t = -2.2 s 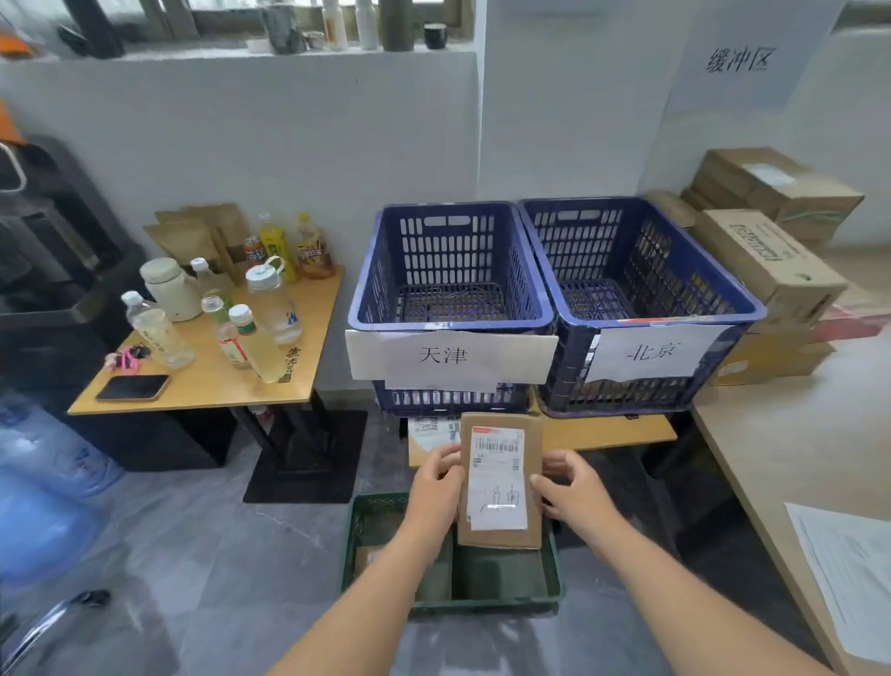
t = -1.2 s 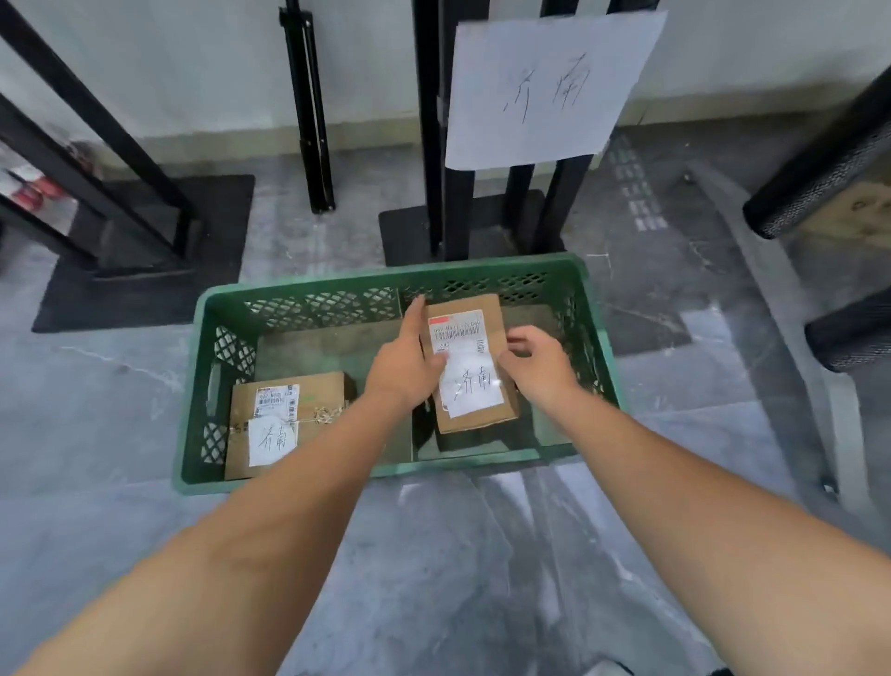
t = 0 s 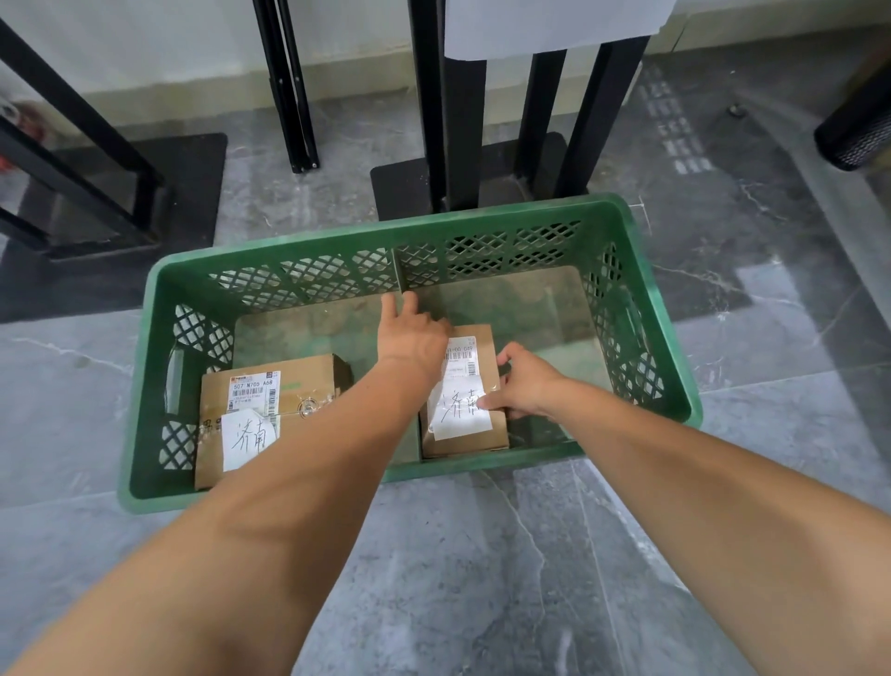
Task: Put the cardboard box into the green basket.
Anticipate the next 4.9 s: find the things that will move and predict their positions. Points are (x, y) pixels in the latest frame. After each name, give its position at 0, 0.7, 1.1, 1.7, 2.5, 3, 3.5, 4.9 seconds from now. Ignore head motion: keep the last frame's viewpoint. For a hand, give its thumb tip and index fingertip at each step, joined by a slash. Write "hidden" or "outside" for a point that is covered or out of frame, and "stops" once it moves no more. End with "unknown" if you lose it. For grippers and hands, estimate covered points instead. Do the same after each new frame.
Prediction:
small cardboard box with white label: (464, 390) (466, 396) (462, 358) (462, 358) hidden hidden hidden hidden
left hand: (438, 364)/(438, 327) (439, 365)/(441, 322) (453, 321)/(443, 265) unknown
right hand: (476, 406)/(493, 374) (478, 406)/(497, 383) (495, 340)/(536, 293) unknown

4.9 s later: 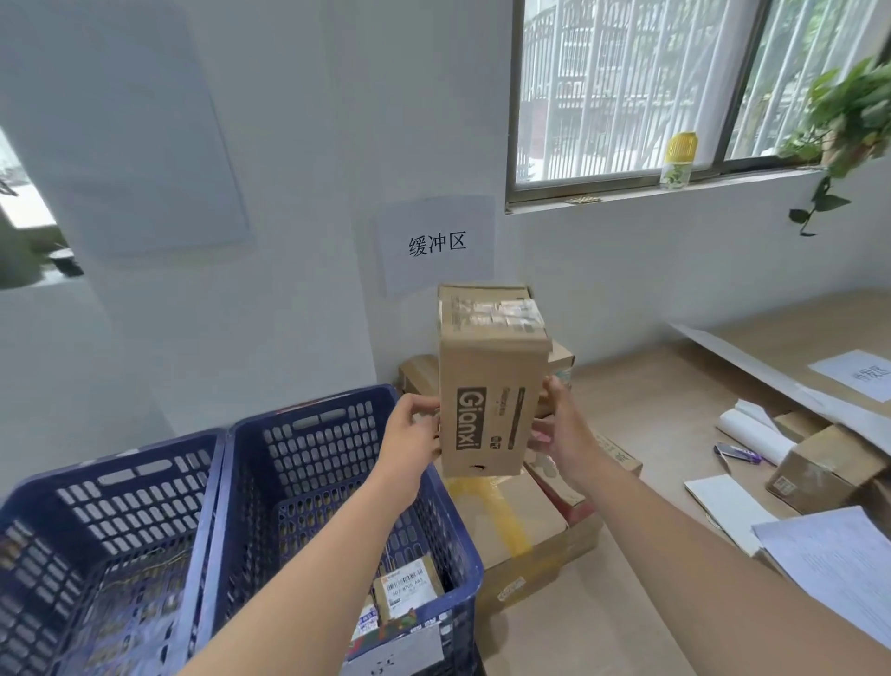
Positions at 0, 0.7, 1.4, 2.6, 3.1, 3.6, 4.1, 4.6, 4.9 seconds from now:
long Gionxi cardboard box: (490, 379) (470, 409) (454, 395) (384, 377) (350, 386) (158, 495) outside outside outside
left hand: (437, 419)/(442, 409) (417, 395)/(421, 372) (414, 395)/(389, 368) (363, 369)/(360, 397) (325, 384)/(299, 385) (60, 548)/(82, 508) outside unknown
right hand: (545, 378)/(515, 387) (516, 365)/(488, 363) (475, 397)/(468, 352) (445, 374)/(458, 356) (392, 393)/(395, 367) (223, 511)/(250, 463) outside unknown

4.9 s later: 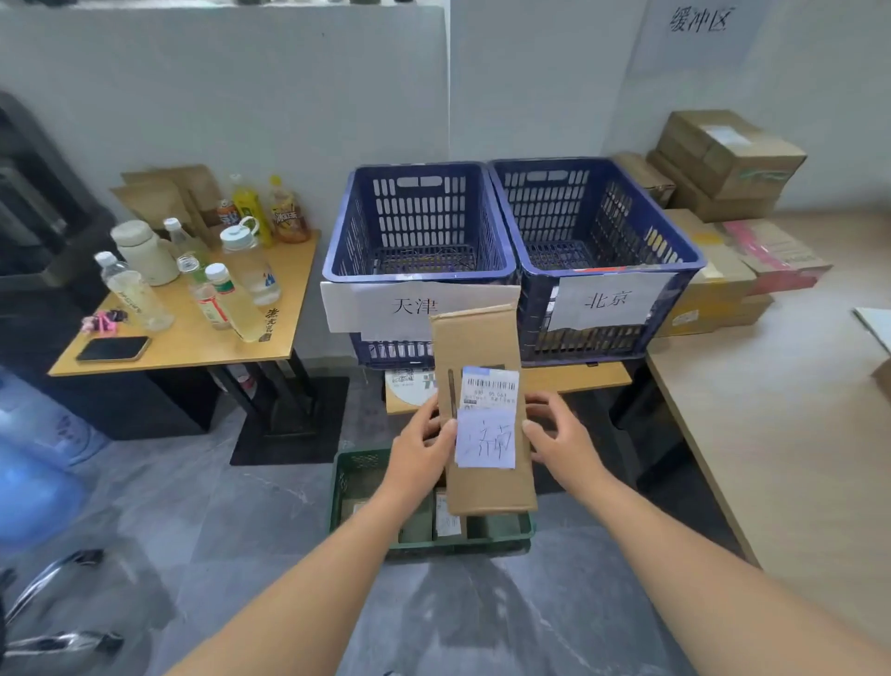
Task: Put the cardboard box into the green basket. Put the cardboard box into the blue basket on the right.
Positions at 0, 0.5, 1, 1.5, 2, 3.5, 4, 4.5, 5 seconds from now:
long Gionxi cardboard box: (483, 410) (488, 463) (484, 481) (488, 491) (484, 499) (496, 502) (496, 502) hidden hidden
left hand: (455, 417)/(445, 386) (464, 503)/(464, 484) (472, 480)/(467, 467) (486, 484)/(477, 476) (476, 493)/(468, 494) (484, 480)/(468, 460) (535, 431)/(515, 406) (585, 190)/(556, 155) (721, 141)/(686, 130)
right hand: (520, 420)/(519, 396) (503, 510)/(507, 493) (501, 477)/(502, 473) (507, 486)/(506, 480) (496, 492)/(493, 489) (501, 487)/(516, 472) (546, 440)/(566, 418) (663, 219)/(696, 204) (810, 173)/(837, 165)

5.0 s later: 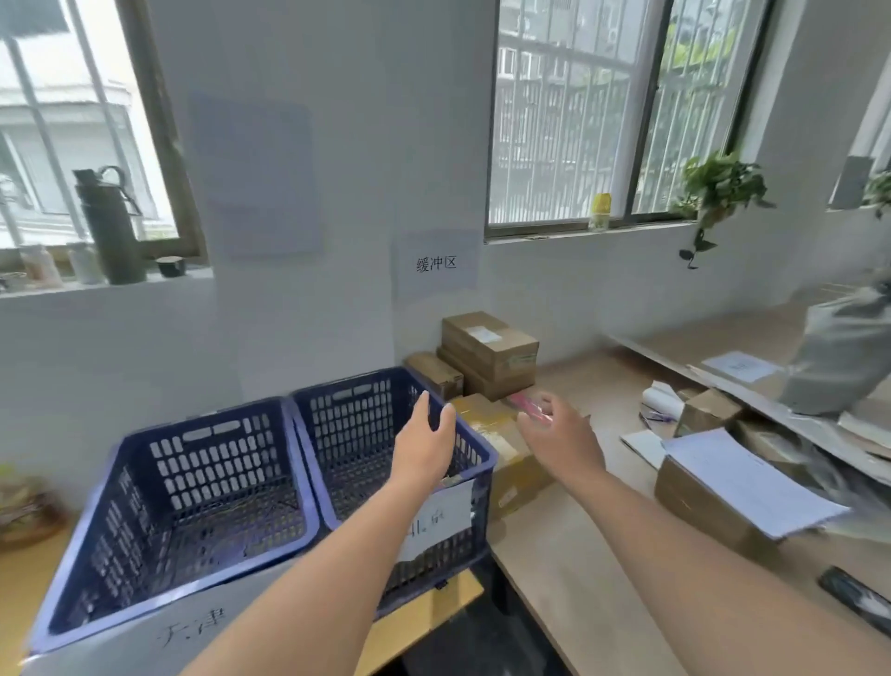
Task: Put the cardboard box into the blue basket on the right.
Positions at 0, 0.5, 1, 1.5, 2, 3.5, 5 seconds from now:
cardboard box with teal sticker: (489, 343) (489, 343) (489, 343) (493, 343) (502, 343) (345, 337) (359, 467)
left hand: (447, 402)/(425, 387) (504, 356)/(484, 351) (491, 346)/(478, 344) (491, 342)/(474, 346) (500, 342)/(484, 344) (329, 370)/(303, 353) (354, 467)/(339, 447)
right hand: (518, 411)/(535, 395) (567, 366)/(572, 361) (545, 351)/(550, 347) (529, 336)/(543, 337) (533, 339)/(536, 344) (383, 341)/(389, 343) (376, 462)/(380, 470)

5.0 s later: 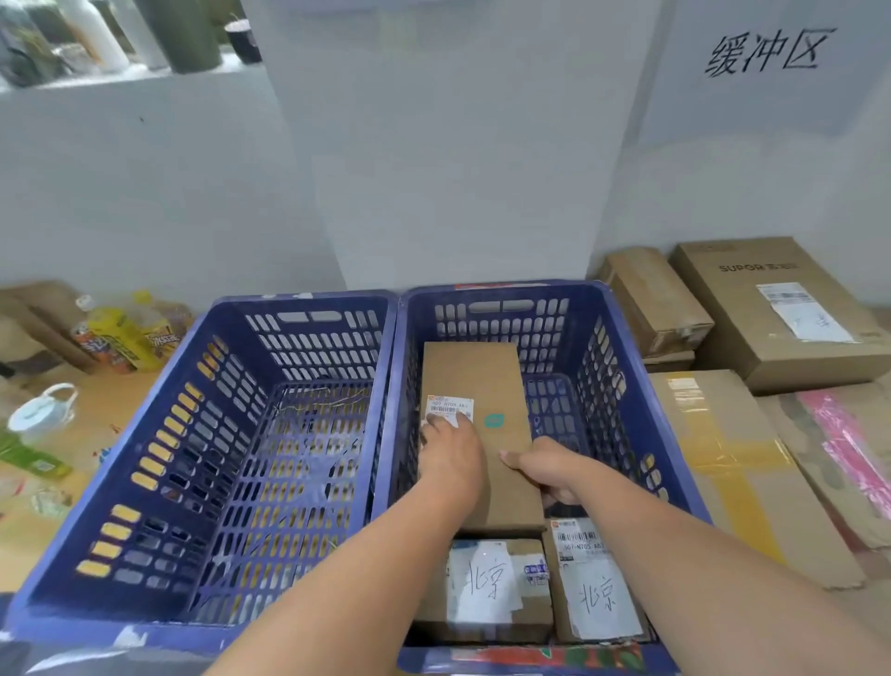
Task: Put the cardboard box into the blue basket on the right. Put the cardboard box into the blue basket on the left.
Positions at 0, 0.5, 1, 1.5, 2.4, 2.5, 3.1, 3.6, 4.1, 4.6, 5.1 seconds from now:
cardboard box with teal sticker: (479, 429) (478, 443) (479, 443) (480, 448) (471, 448) stops
cardboard box with yellow tape cross: (738, 467) (738, 467) (738, 467) (738, 467) (738, 467) (738, 467) (747, 478) (809, 575) outside outside hidden
left hand: (459, 457)/(449, 409) (472, 501)/(460, 429) (476, 503)/(462, 425) (489, 484)/(474, 427) outside/(846, 562) (850, 645)/(787, 553) (792, 608)/(755, 516) outside/(880, 583) outside outside unknown
right hand: (497, 454)/(504, 460) (487, 484)/(501, 475) (492, 483)/(523, 473) (524, 427)/(552, 415) (872, 557)/(883, 546) (865, 558)/(862, 558) (810, 539)/(806, 537) outside outside unknown

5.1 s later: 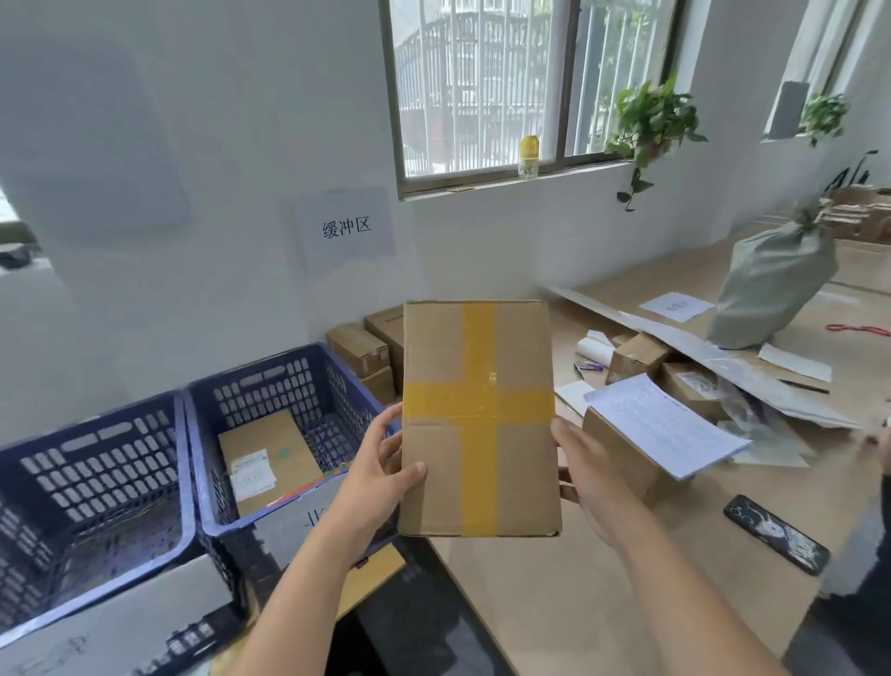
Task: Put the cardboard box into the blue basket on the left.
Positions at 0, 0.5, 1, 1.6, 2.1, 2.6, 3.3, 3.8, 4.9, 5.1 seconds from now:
cardboard box with yellow tape cross: (479, 417) (487, 405) (483, 440) (481, 439) (461, 450) (422, 470) (434, 424) (200, 420) outside outside
left hand: (425, 466)/(408, 407) (395, 482)/(411, 428) (368, 397)/(396, 416) (399, 424)/(410, 401) (416, 452)/(409, 377) (412, 458)/(435, 367) (403, 400)/(328, 319) (169, 472)/(98, 445) outside outside
right hand: (554, 419)/(526, 417) (572, 407)/(540, 410) (560, 417)/(535, 433) (547, 403)/(512, 427) (538, 400)/(518, 412) (519, 422)/(564, 344) (501, 440)/(500, 414) (292, 450)/(303, 447) (42, 498)/(62, 491) (52, 531)/(62, 532)

